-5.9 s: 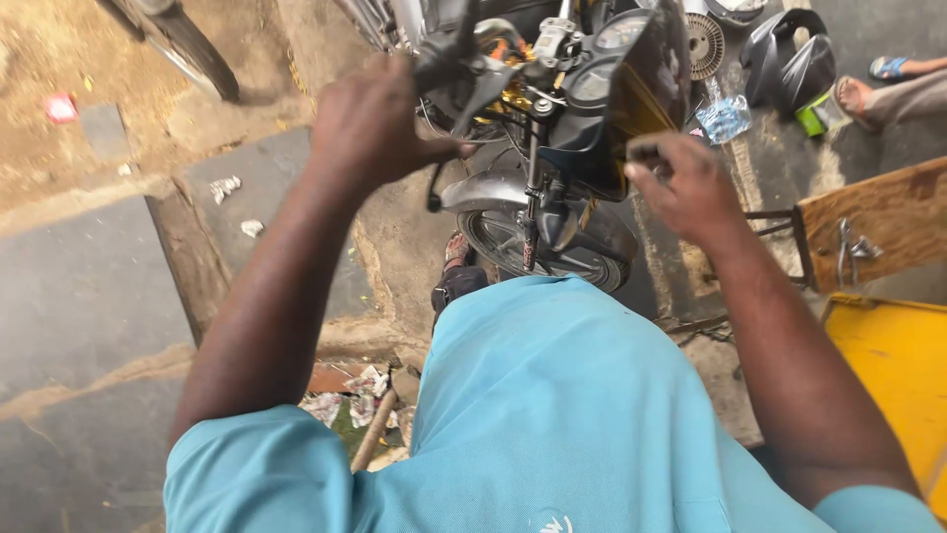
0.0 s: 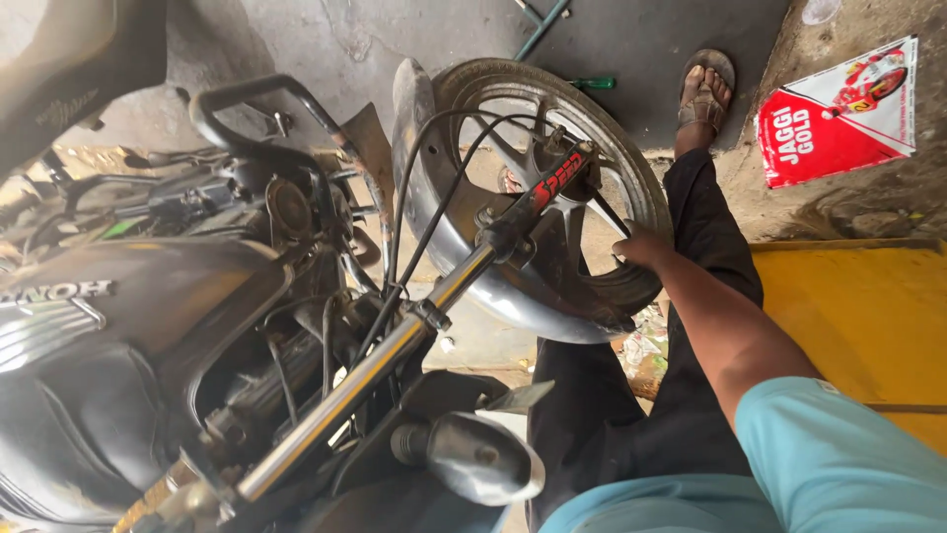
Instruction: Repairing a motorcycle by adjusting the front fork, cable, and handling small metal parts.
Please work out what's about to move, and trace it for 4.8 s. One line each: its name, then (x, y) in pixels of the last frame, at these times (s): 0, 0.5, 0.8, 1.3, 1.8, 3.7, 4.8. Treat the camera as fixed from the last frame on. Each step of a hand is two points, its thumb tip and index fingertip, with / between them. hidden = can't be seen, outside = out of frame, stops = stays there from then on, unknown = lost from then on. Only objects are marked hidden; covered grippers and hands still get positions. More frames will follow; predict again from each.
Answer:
motorcycle front wheel: (545, 192) (559, 170) (434, 295) stops
right hand: (614, 250)/(631, 217) (616, 260)/(635, 265) (670, 230)/(677, 237) (820, 218)/(807, 218) outside unknown

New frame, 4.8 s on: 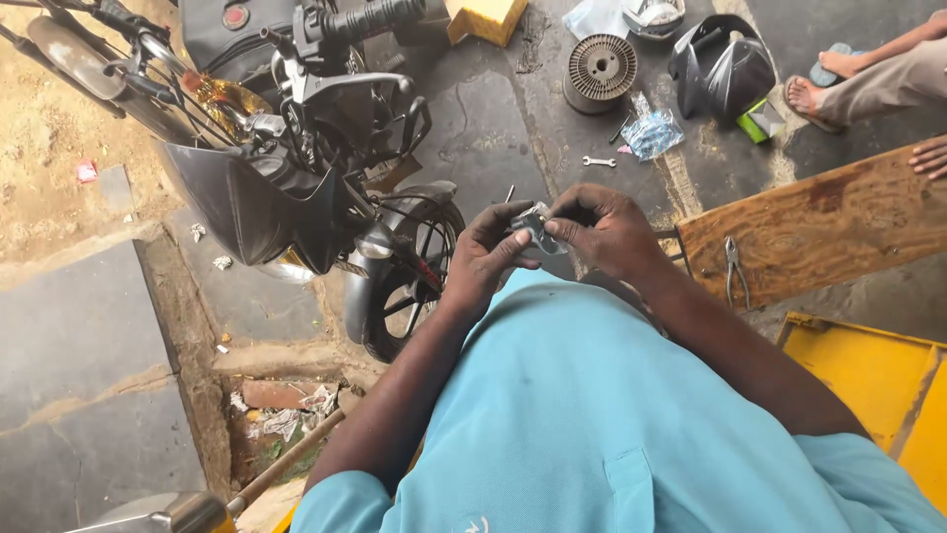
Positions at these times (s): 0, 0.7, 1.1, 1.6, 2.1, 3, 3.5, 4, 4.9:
small plastic packet of metal parts: (536, 227) (591, 199) (584, 195) (575, 192) (584, 209) (590, 206) (607, 219) (631, 225) (632, 228)
left hand: (527, 233)/(531, 211) (593, 205)/(589, 183) (579, 201)/(580, 181) (565, 190)/(565, 177) (608, 211)/(589, 186) (628, 217)/(595, 183) (648, 226)/(593, 161) (617, 199)/(616, 202) (616, 201)/(624, 207)
right hand: (551, 229)/(552, 221) (612, 184)/(599, 170) (619, 193)/(605, 173) (624, 197)/(601, 178) (626, 200)/(613, 189) (632, 210)/(645, 194) (627, 223)/(609, 201) (629, 203)/(621, 191) (629, 206)/(633, 202)

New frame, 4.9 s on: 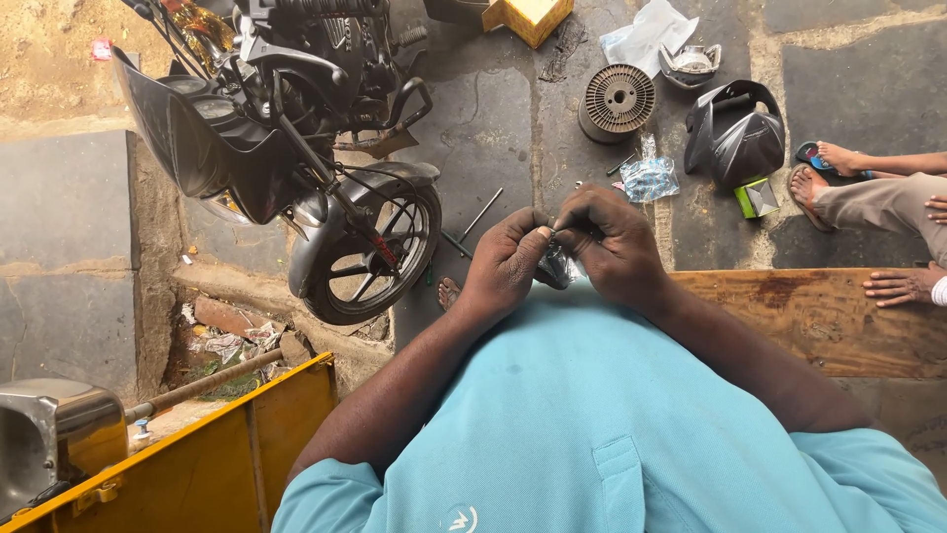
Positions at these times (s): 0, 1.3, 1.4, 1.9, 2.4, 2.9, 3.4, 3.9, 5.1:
small plastic packet of metal parts: (558, 261) (541, 224) (539, 223) (537, 230) (554, 245) (560, 261) (553, 249) (558, 245) (522, 215)
left hand: (546, 228)/(556, 237) (541, 236)/(536, 212) (544, 234)/(538, 215) (543, 234)/(541, 220) (551, 248)/(551, 233) (555, 264)/(565, 244) (555, 254)/(558, 241) (555, 243)/(558, 237) (526, 223)/(528, 200)
right hand: (555, 238)/(559, 235) (556, 229)/(557, 222) (560, 223)/(561, 219) (558, 230)/(555, 219) (573, 230)/(564, 233) (575, 245)/(574, 264) (564, 264)/(569, 256) (573, 220)/(574, 233) (530, 247)/(543, 210)

